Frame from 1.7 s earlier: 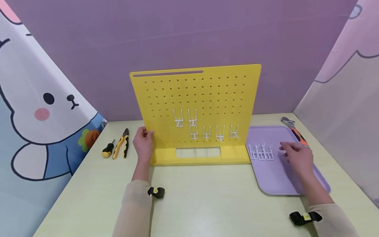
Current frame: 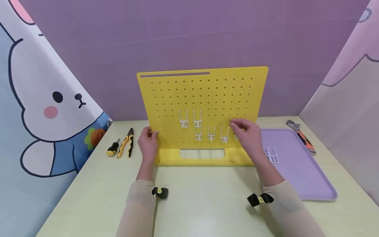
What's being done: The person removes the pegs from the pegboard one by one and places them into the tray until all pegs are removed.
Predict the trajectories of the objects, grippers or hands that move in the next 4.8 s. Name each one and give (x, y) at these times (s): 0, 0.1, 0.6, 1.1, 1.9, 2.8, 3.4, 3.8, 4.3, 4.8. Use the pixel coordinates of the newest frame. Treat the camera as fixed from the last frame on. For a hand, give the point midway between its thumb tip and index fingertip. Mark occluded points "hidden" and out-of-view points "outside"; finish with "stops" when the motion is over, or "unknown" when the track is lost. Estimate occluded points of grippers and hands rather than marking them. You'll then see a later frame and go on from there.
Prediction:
white wire double peg hook: (198, 121) (198, 121) (198, 121) (198, 121) (197, 122) (197, 122) (198, 122) (198, 121) (208, 127) (222, 133)
right hand: (229, 123) (225, 122) (211, 122) (205, 122) (202, 122) (197, 120) (199, 120) (199, 119) (210, 125) (225, 131)

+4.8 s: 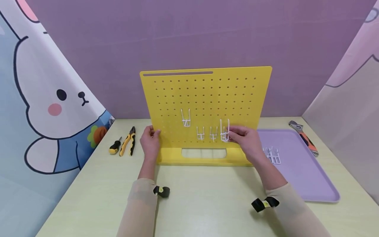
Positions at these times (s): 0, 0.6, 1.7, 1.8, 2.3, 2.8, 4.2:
white wire double peg hook: (224, 133) (243, 138) (273, 146) (276, 146) (286, 147) (290, 151) (285, 158)
right hand: (227, 131) (246, 136) (274, 144) (277, 143) (289, 146) (290, 150) (290, 155)

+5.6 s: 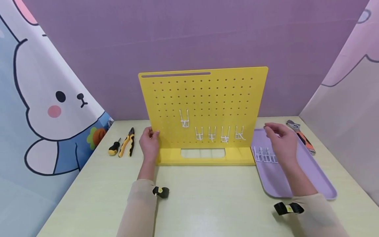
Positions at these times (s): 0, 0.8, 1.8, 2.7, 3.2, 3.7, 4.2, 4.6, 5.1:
white wire double peg hook: (185, 121) (185, 121) (185, 121) (185, 121) (184, 122) (184, 122) (184, 122) (185, 122) (202, 128)
right hand: (266, 125) (226, 121) (198, 121) (190, 121) (188, 122) (185, 122) (186, 122) (187, 121) (204, 127)

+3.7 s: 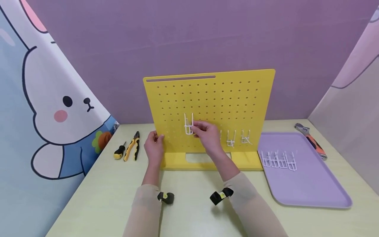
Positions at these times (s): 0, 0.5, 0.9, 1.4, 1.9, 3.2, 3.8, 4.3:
white wire double peg hook: (189, 126) (189, 126) (190, 125) (207, 132) (225, 139) (282, 151) (304, 155) (303, 162)
right hand: (190, 125) (191, 125) (192, 124) (210, 131) (227, 138) (285, 151) (306, 155) (307, 163)

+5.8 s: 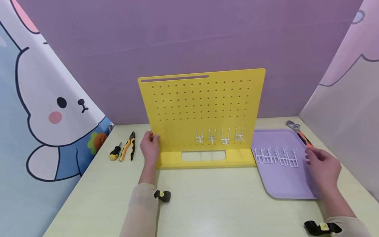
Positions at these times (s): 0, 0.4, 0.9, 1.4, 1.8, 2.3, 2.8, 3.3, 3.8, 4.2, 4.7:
white wire double peg hook: (239, 136) (239, 136) (239, 136) (239, 136) (239, 136) (240, 136) (240, 136) (240, 136) (242, 138) (252, 145) (260, 156)
right hand: (307, 150) (295, 138) (272, 133) (254, 133) (247, 133) (245, 135) (242, 136) (242, 136) (245, 138) (254, 144) (262, 155)

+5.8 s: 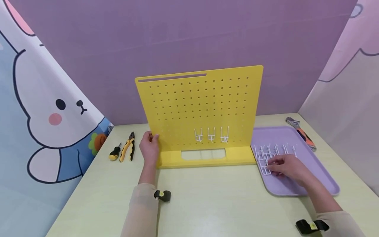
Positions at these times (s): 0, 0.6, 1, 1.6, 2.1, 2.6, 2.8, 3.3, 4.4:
right hand: (266, 169) (269, 165) (272, 144) (253, 133) (239, 136) (230, 136) (228, 137) stops

